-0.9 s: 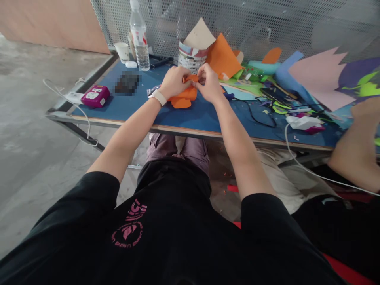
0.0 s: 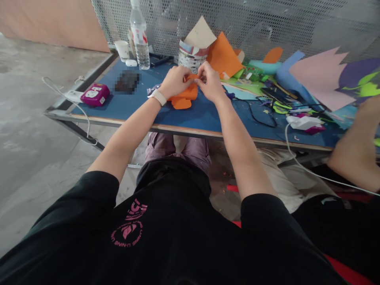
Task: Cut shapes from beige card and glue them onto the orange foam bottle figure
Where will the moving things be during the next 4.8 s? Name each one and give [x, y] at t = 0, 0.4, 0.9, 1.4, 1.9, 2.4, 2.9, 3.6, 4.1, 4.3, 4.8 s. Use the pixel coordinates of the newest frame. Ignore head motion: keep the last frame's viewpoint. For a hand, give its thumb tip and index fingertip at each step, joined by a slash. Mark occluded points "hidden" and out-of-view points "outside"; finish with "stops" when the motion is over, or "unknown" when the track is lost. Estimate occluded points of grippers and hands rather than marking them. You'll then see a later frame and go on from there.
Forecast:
orange foam bottle figure: [184, 93] [184, 92] [184, 94] [184, 93] [184, 93] [183, 94] [183, 94] [180, 87] [181, 80] [185, 73] [194, 64]
left hand: [191, 83]/[190, 88] [193, 84]/[192, 86] [191, 84]/[190, 87] [192, 85]/[192, 89] [193, 85]/[186, 87] [194, 85]/[187, 85] [192, 83]/[185, 83] [179, 84]/[177, 80] [177, 68]/[169, 71] [175, 51]/[161, 65] [177, 44]/[170, 67]
right hand: [184, 80]/[200, 77] [181, 82]/[196, 76] [183, 80]/[198, 75] [184, 83]/[199, 76] [184, 85]/[197, 79] [185, 84]/[196, 78] [185, 84]/[196, 76] [184, 88]/[194, 79] [183, 90]/[192, 75] [187, 83]/[199, 66] [202, 69]/[207, 59]

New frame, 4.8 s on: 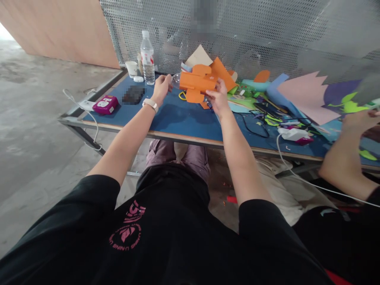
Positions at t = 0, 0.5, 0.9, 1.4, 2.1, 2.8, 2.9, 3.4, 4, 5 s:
orange foam bottle figure: [194, 82] [196, 82] [197, 82] [197, 86] [196, 86] [198, 87] [198, 88] [196, 88] [194, 83] [167, 73]
left hand: [179, 66]/[173, 83] [173, 65]/[172, 83] [164, 66]/[168, 84] [175, 74]/[173, 85] [175, 75]/[172, 83] [171, 75]/[170, 82] [173, 74]/[171, 83] [173, 78]/[173, 85] [168, 80]/[171, 78] [178, 79]/[167, 82]
right hand: [200, 86]/[205, 78] [211, 81]/[209, 81] [217, 77]/[213, 82] [208, 76]/[205, 80] [206, 78]/[206, 83] [212, 73]/[209, 88] [210, 72]/[208, 88] [207, 75]/[205, 88] [200, 85]/[205, 83] [202, 89]/[207, 91]

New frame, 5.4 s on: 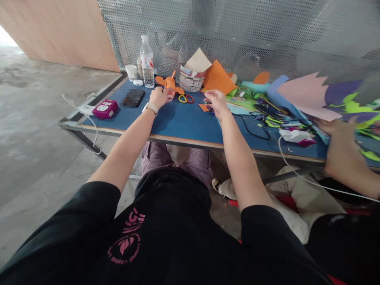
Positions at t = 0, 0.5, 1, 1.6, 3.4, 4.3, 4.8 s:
yellow and red scissors: [186, 98] [186, 98] [186, 98] [186, 98] [193, 104] [207, 82] hidden
left hand: [175, 88]/[168, 92] [168, 102]/[170, 96] [176, 94]/[173, 92] [187, 102]/[185, 99] [190, 104]/[193, 103] [187, 106]/[192, 103] [193, 111]/[198, 112]
right hand: [202, 93]/[206, 94] [200, 93]/[206, 95] [195, 91]/[201, 102] [200, 103]/[203, 99] [188, 109]/[191, 102] [203, 86]/[205, 90] unknown

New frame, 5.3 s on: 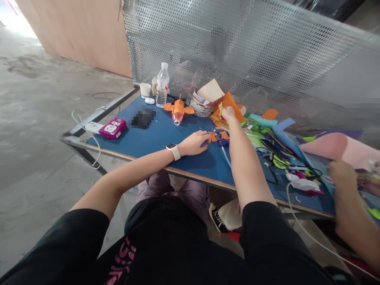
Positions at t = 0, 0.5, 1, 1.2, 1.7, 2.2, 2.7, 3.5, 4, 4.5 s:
yellow and red scissors: hidden hidden [217, 114] [213, 124] [216, 125] [227, 126] [226, 127] [223, 127] [220, 127] hidden
beige card sheet: [211, 90] [206, 94] [199, 100] [194, 106] [199, 111] [211, 103] [203, 108] [204, 106] [199, 108] [197, 103]
left hand: [203, 144]/[208, 147] [198, 139]/[204, 139] [200, 104]/[198, 111] [196, 105]/[191, 105] [205, 115]/[197, 112] [209, 121]/[202, 121] [202, 125]/[199, 127] [205, 120]/[194, 122] [202, 122]/[196, 120] [207, 106]/[198, 114]

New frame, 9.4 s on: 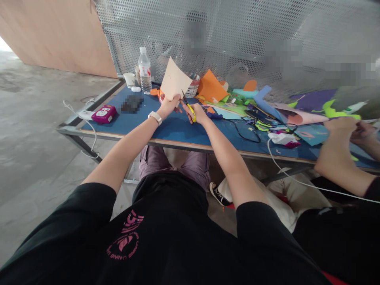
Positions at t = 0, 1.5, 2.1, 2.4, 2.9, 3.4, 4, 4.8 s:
beige card sheet: [175, 80] [175, 76] [173, 77] [173, 79] [174, 77] [182, 78] [184, 78] [186, 78]
left hand: [183, 90]/[183, 99] [185, 92]/[177, 98] [189, 89]/[183, 96] [189, 90]/[183, 96] [188, 91]/[180, 97] [191, 86]/[178, 96] [192, 86]/[181, 95] [190, 90]/[183, 95]

